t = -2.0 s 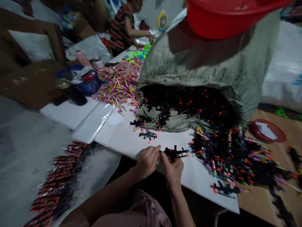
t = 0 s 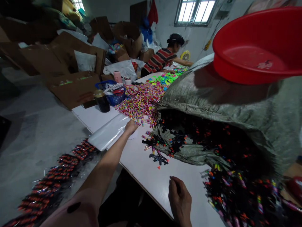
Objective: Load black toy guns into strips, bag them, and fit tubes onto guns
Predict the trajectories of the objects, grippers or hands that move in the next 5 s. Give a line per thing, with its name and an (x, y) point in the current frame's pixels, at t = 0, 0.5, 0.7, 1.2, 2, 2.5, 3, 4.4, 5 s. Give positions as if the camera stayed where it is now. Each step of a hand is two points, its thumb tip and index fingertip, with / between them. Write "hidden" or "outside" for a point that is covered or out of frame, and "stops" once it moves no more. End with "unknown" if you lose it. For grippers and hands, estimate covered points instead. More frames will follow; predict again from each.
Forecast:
black toy gun: hidden hidden (163, 143) (166, 168) (190, 189) (192, 191) (214, 185) hidden hidden
black toy gun: hidden hidden hidden hidden hidden hidden hidden (196, 192) (239, 185)
bunch of pink and yellow tubes: (134, 125) (140, 121) (141, 138) (158, 160) (166, 175) (167, 181) (163, 174) (169, 174) (161, 172)
left hand: (136, 127)/(136, 122) (143, 123)/(143, 122) (144, 134)/(145, 134) (166, 160)/(163, 159) (172, 177)/(173, 172) (172, 183)/(174, 178) (169, 176)/(169, 171) (174, 176)/(174, 172) (169, 175)/(167, 166)
right hand: (170, 180)/(170, 178) (171, 165)/(168, 165) (164, 144)/(160, 138) (176, 174)/(169, 166) (178, 182)/(176, 179) (179, 185)/(176, 186) (201, 181)/(197, 181) (182, 181)/(182, 183) (216, 178)/(217, 173)

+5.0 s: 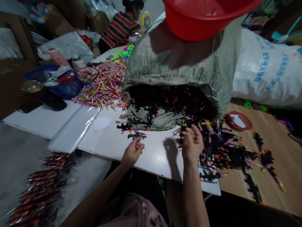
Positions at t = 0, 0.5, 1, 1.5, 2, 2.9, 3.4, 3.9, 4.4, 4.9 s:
black toy gun: hidden (153, 121) (161, 141) (162, 143) (163, 141) hidden hidden hidden hidden hidden
black toy gun: hidden hidden hidden hidden hidden hidden hidden hidden (149, 113) (145, 133)
bunch of pink and yellow tubes: (139, 145) (135, 137) (143, 137) (147, 146) (149, 143) hidden hidden hidden hidden hidden
bunch of pink and yellow tubes: hidden hidden hidden hidden hidden hidden hidden (141, 124) (128, 134) (133, 138)
left hand: (145, 145)/(144, 139) (144, 136)/(142, 134) (147, 137)/(148, 135) (148, 147)/(152, 144) unknown
right hand: (180, 131)/(180, 128) (155, 123)/(152, 121) (150, 139)/(150, 139) (151, 145)/(151, 147) (158, 141)/(159, 142) (139, 142)/(138, 141) unknown

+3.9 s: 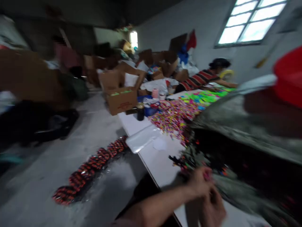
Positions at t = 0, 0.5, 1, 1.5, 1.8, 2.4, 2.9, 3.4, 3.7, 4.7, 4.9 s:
black toy gun: hidden (215, 168) (205, 189) (230, 212) outside outside (188, 225) (192, 209) (190, 212) outside outside
black toy gun: hidden hidden (203, 182) (212, 199) (208, 203) stops
bunch of pink and yellow tubes: (207, 175) (183, 173) (189, 183) (201, 193) (200, 198) (183, 175) (168, 154) (167, 154) (172, 182) (197, 205) (201, 209)
left hand: (214, 182)/(212, 172) (193, 176)/(185, 168) (198, 177)/(193, 178) (212, 199)/(207, 192) (207, 202)/(204, 195) (189, 173)/(187, 168) (172, 173)/(170, 170) (169, 156)/(169, 157) (177, 177)/(176, 175) (209, 214)/(206, 207) (209, 218)/(207, 212)

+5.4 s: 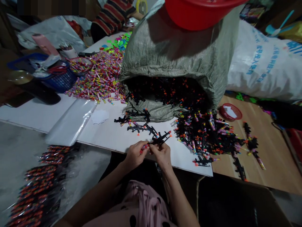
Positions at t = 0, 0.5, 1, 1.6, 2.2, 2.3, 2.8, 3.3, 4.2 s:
black toy gun: (151, 130) (150, 130) (159, 145) (168, 136) (169, 140) (168, 141) (167, 141) (193, 115) hidden
black toy gun: (141, 115) (141, 115) (141, 115) (141, 115) (141, 115) (141, 115) (141, 115) (141, 115) (159, 132)
bunch of pink and yellow tubes: (144, 148) (141, 140) (150, 139) (149, 135) (148, 142) (148, 139) (153, 143) (135, 142) (142, 132)
left hand: (147, 147)/(150, 145) (145, 139)/(145, 137) (154, 138)/(153, 141) (154, 134)/(154, 131) (153, 139)/(156, 137) (152, 138)/(155, 136) (153, 145)/(156, 140) (142, 132)/(138, 126) (144, 133)/(145, 131)
right hand: (148, 143)/(150, 144) (154, 135)/(153, 128) (166, 142)/(157, 137) (160, 137)/(158, 139) (158, 139)/(156, 140) (157, 140)/(156, 141) (157, 141)/(156, 144) (177, 116)/(178, 114) (148, 132)/(147, 134)

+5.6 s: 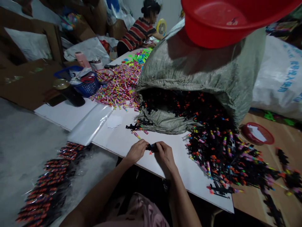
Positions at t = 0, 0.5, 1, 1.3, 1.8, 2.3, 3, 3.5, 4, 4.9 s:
black toy gun: (152, 148) (163, 144) (157, 150) (172, 150) (174, 153) (175, 153) (175, 157) (165, 149) hidden hidden
black toy gun: hidden hidden hidden (146, 122) (146, 122) (146, 122) (146, 122) (146, 122) (145, 122) (166, 139)
pink and yellow tube: (137, 135) (137, 135) (138, 139) (154, 146) (158, 147) (158, 150) (158, 152) (153, 154) hidden hidden
pink and yellow tube: (145, 132) (145, 132) (145, 132) (145, 132) (145, 132) (145, 132) (145, 132) (145, 132) (141, 130) (151, 138)
left hand: (146, 145)/(149, 145) (146, 141)/(148, 140) (140, 142)/(140, 136) (158, 148)/(157, 143) (158, 149)/(159, 146) (160, 150)/(160, 149) (159, 150)/(161, 151) (153, 155)/(158, 153) (144, 137)/(148, 137) (154, 140)/(152, 138)
right hand: (157, 142)/(154, 145) (162, 146)/(161, 144) (162, 151)/(158, 147) (163, 149)/(161, 148) (162, 151)/(162, 149) (162, 151)/(163, 150) (162, 153)/(163, 152) (157, 151)/(158, 153) (150, 126)/(147, 123) (157, 141)/(158, 139)

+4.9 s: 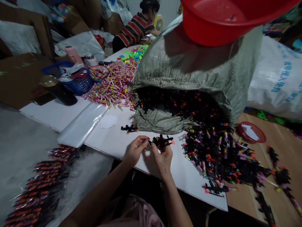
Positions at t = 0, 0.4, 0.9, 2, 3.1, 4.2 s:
black toy gun: (162, 141) (169, 147) (185, 145) hidden hidden hidden
black toy gun: (129, 129) (129, 129) (129, 129) (133, 130) (161, 142) (169, 152)
pink and yellow tube: (147, 140) (150, 145) (166, 145) hidden hidden hidden
pink and yellow tube: hidden hidden hidden hidden (131, 125) (150, 146)
left hand: (150, 141)/(148, 139) (151, 144)/(150, 142) (145, 147)/(147, 139) (128, 131)/(130, 126) (129, 128)/(131, 126) (154, 147)/(153, 144)
right hand: (154, 143)/(154, 140) (157, 145)/(159, 142) (178, 143)/(180, 143) (136, 133)/(133, 127) (168, 139)/(163, 134) (159, 152)/(160, 149)

